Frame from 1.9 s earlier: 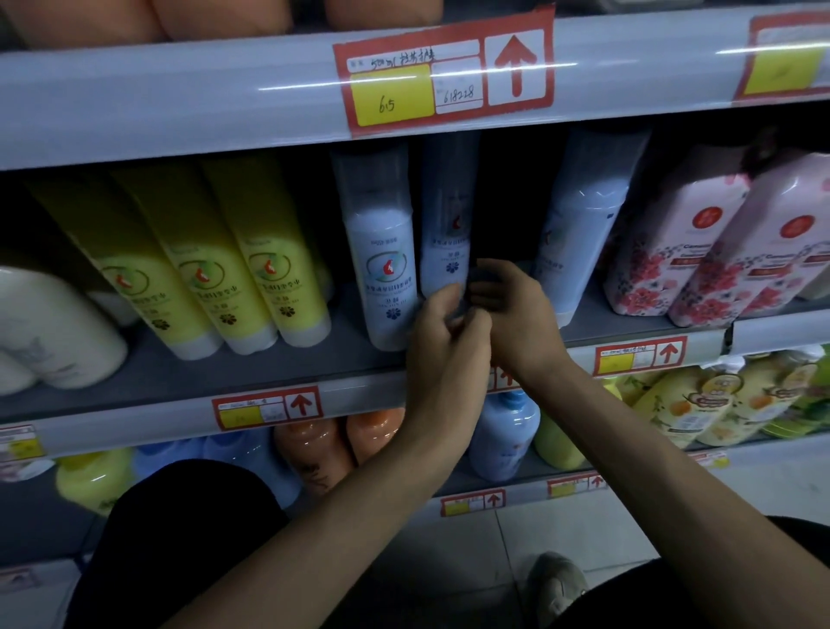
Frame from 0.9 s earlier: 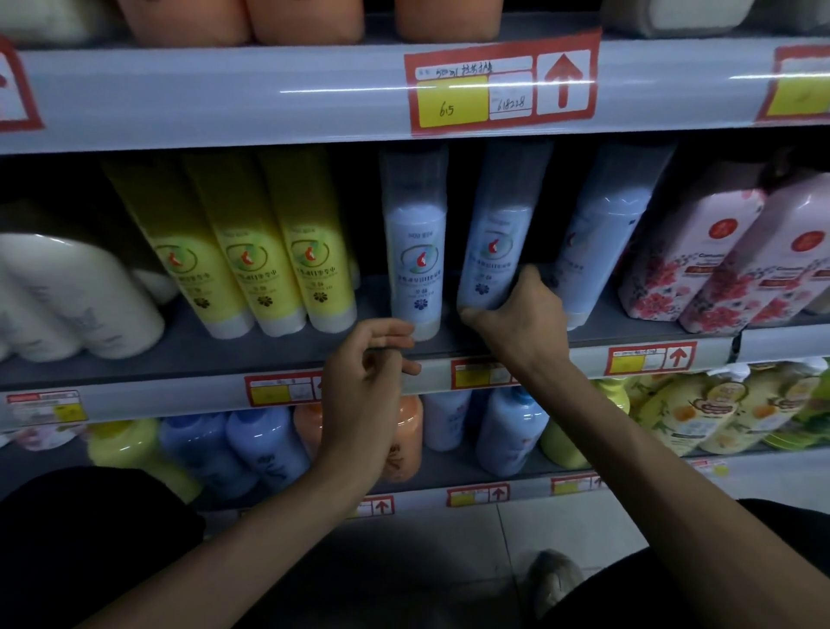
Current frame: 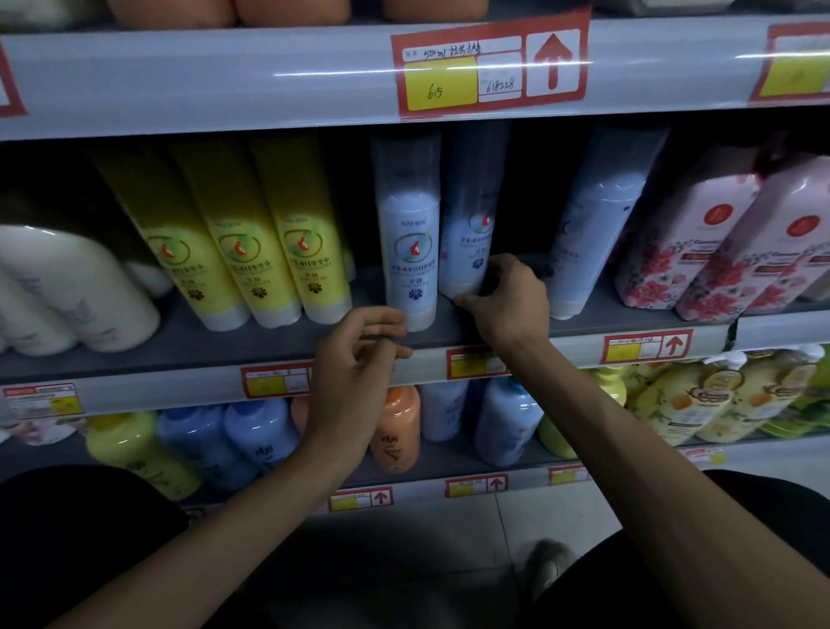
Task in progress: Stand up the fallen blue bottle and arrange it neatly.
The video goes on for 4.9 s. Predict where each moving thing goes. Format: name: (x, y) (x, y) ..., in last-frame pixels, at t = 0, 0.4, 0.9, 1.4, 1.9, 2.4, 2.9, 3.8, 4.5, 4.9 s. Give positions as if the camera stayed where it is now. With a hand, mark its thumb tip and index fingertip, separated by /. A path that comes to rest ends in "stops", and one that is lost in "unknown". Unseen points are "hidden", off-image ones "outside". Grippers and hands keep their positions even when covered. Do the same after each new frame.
light blue spray bottle: (595, 223) (595, 223) (595, 223) (595, 223) (589, 223) (577, 229) (534, 234) (523, 235) (494, 237) (486, 234)
left hand: (383, 344)/(404, 323) (391, 346)/(412, 324) (396, 343)/(415, 321) (432, 341)/(447, 315) (484, 321)/(498, 294) (474, 321)/(490, 296) (484, 329)/(479, 285) (484, 353)/(485, 299) (420, 341)/(441, 325) (421, 321)/(385, 297)
right hand: (456, 295)/(481, 269) (439, 281)/(479, 270) (439, 282)/(468, 272) (480, 301)/(494, 270) (537, 289)/(598, 283) (531, 305)/(567, 278) (503, 322)/(530, 282) (485, 319)/(512, 286) (481, 331)/(493, 287) (464, 324)/(484, 286)

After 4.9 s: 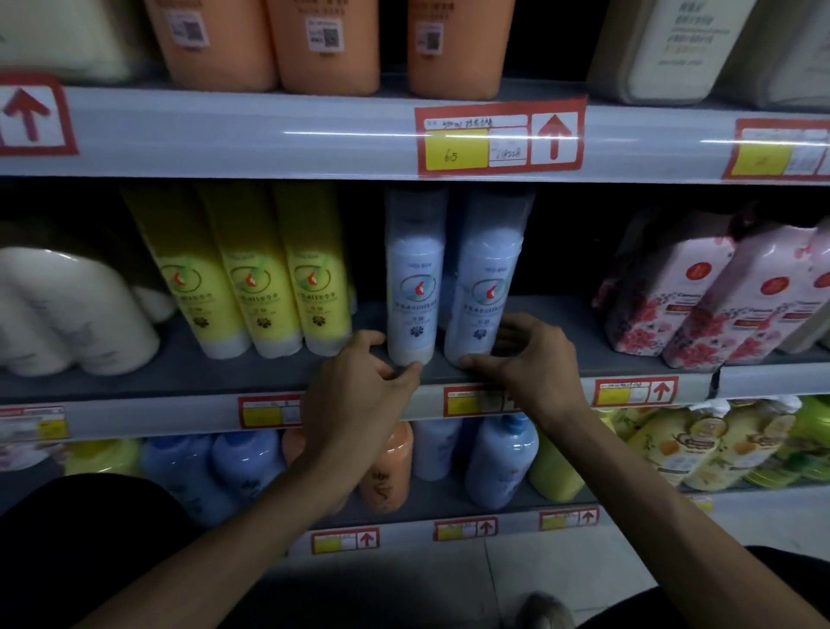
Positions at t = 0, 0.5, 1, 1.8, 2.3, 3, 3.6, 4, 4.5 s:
left hand: (421, 358)/(387, 332) (425, 343)/(389, 343) (422, 345)/(394, 338) (424, 345)/(393, 343) (337, 353)/(332, 333) (274, 335)/(252, 349) (215, 343)/(185, 355) (222, 339)/(194, 352) (239, 348)/(227, 344)
right hand: (462, 362)/(482, 326) (448, 357)/(481, 324) (449, 352)/(468, 320) (447, 348)/(469, 324) (410, 360)/(424, 340) (322, 345)/(353, 341) (268, 355)/(298, 357) (268, 341)/(290, 354) (278, 346)/(307, 351)

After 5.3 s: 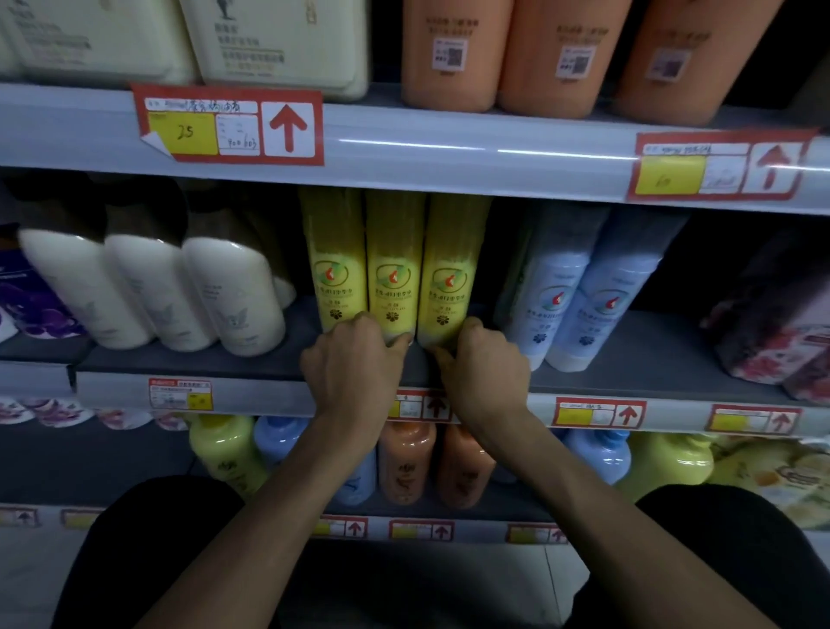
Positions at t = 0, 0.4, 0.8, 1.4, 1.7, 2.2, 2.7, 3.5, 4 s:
left hand: (410, 327)/(376, 343) (458, 363)/(445, 372) (541, 373)/(506, 341) (544, 348)/(502, 343) (543, 350)/(504, 343) (532, 356)/(497, 351) (549, 371)/(507, 350) (364, 360)/(338, 346) (338, 336)/(321, 341)
right hand: (435, 339)/(464, 339) (482, 358)/(501, 357) (567, 359)/(612, 362) (559, 352)/(595, 353) (560, 353)/(592, 352) (560, 358)/(594, 351) (592, 367)/(620, 356) (447, 366)/(468, 367) (437, 339)/(457, 354)

